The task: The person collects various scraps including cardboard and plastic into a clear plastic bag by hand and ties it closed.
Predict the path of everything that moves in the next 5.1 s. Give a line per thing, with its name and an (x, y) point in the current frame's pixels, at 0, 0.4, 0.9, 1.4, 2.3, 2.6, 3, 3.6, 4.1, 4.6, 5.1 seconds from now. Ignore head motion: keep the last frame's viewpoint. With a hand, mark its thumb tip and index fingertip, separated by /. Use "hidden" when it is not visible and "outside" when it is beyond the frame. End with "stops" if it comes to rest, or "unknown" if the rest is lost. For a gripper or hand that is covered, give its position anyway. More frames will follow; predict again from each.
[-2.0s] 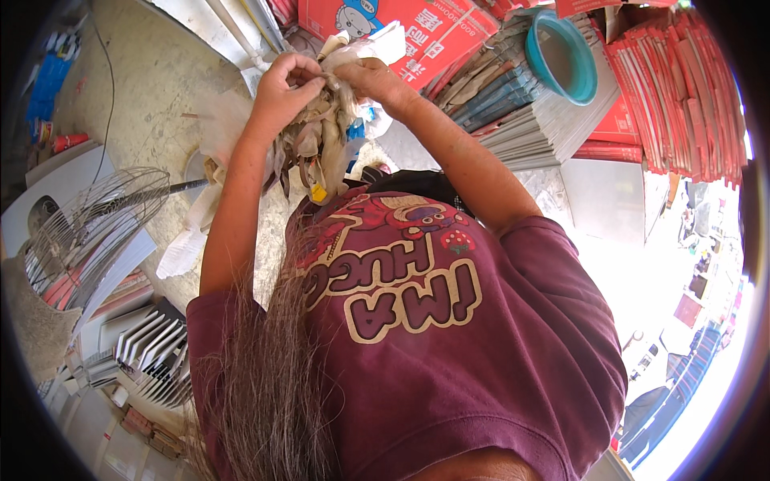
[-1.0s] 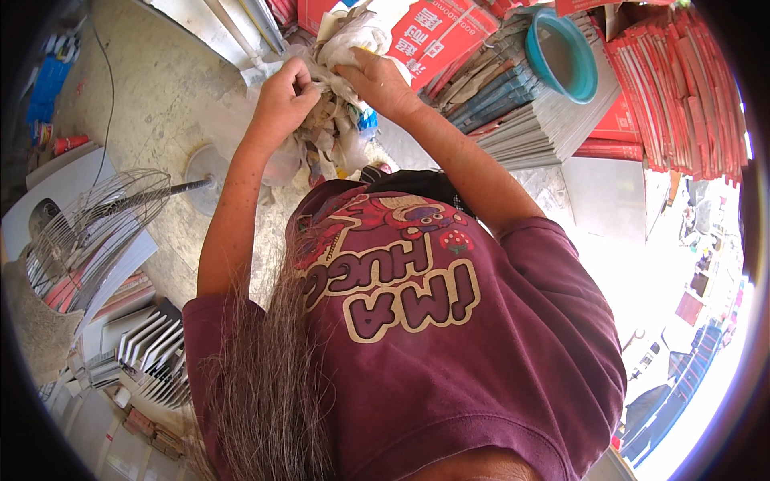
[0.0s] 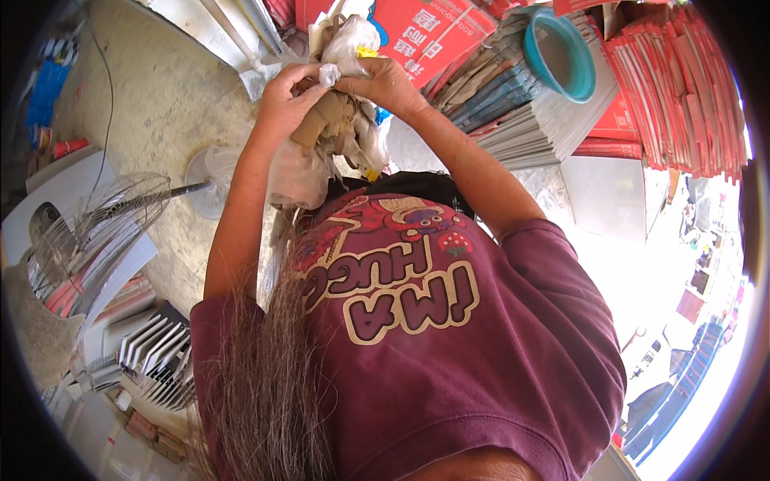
bundle of cardboard and plastic scraps with clear plastic bag: (332, 108) (339, 102) (342, 82) (343, 92) (347, 93) (350, 94) (347, 99) (352, 101) (355, 108) stops
left hand: (323, 84)/(324, 66) (322, 64)/(322, 61) (315, 54)/(324, 49) (307, 66)/(312, 60) (308, 51)/(320, 54) (311, 49)/(319, 56) (301, 56)/(307, 58) (337, 57)/(342, 62) (355, 85)/(359, 81) (343, 65)/(347, 83) (335, 57)/(338, 71)
right hand: (337, 86)/(342, 75) (337, 71)/(338, 63) (360, 50)/(357, 37) (365, 47)/(358, 39) (409, 26)/(400, 28) (367, 75)/(381, 58) (380, 80)/(383, 72) (356, 85)/(355, 76) (344, 59)/(351, 73) (359, 60)/(358, 49) (348, 84)/(354, 76)

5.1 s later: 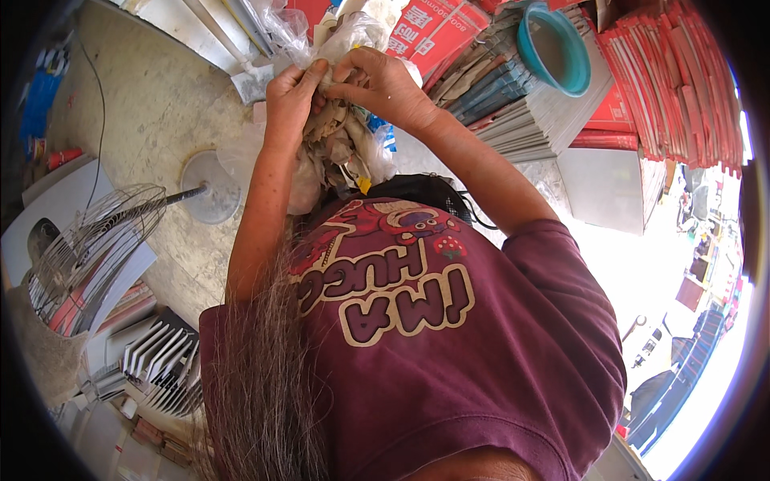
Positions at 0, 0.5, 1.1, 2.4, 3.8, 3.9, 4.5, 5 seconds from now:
bundle of cardboard and plastic scraps with clear plastic bag: (342, 114) (346, 108) (352, 109) (359, 118) (347, 123) (346, 126) (347, 147) (359, 129)
left hand: (324, 62)/(328, 76) (335, 87)/(318, 66) (341, 87)/(334, 85) (349, 104)/(337, 107) (338, 101)/(330, 107) (339, 106)/(332, 115) (339, 145)/(330, 150) (344, 125)/(342, 129)
right hand: (339, 89)/(344, 80) (344, 79)/(342, 72) (353, 82)/(355, 80) (351, 94)/(356, 100) (355, 96)/(355, 96) (359, 98)/(357, 96) (368, 123)/(365, 121) (366, 112)/(370, 109)

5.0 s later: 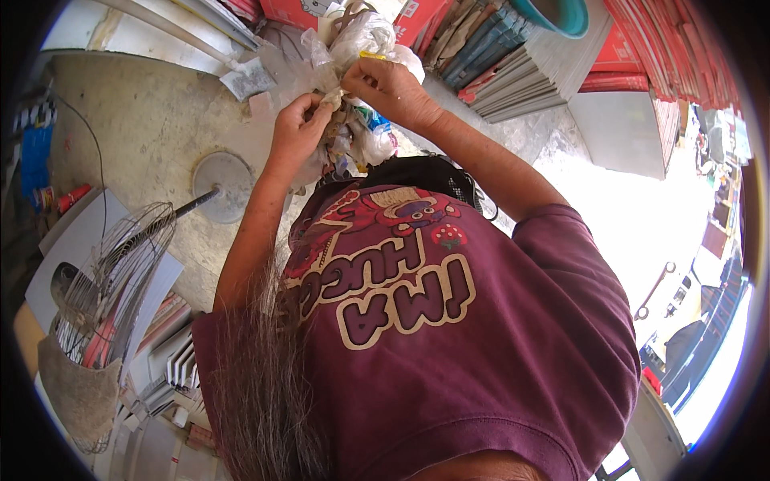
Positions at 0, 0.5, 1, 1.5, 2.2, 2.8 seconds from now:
bundle of cardboard and plastic scraps with clear plastic bag: (346, 106) (350, 110) (345, 116) (345, 105) (331, 97) (311, 134)
left hand: (330, 104)/(329, 109) (348, 107)/(343, 119) (336, 110)/(339, 118) (339, 91)/(334, 88) (321, 80)/(310, 78) (300, 93)/(297, 94)
right hand: (350, 87)/(353, 83) (353, 84)/(362, 76) (353, 89)/(355, 82) (346, 81)/(338, 69) (330, 49)/(326, 49) (314, 82)/(317, 89)

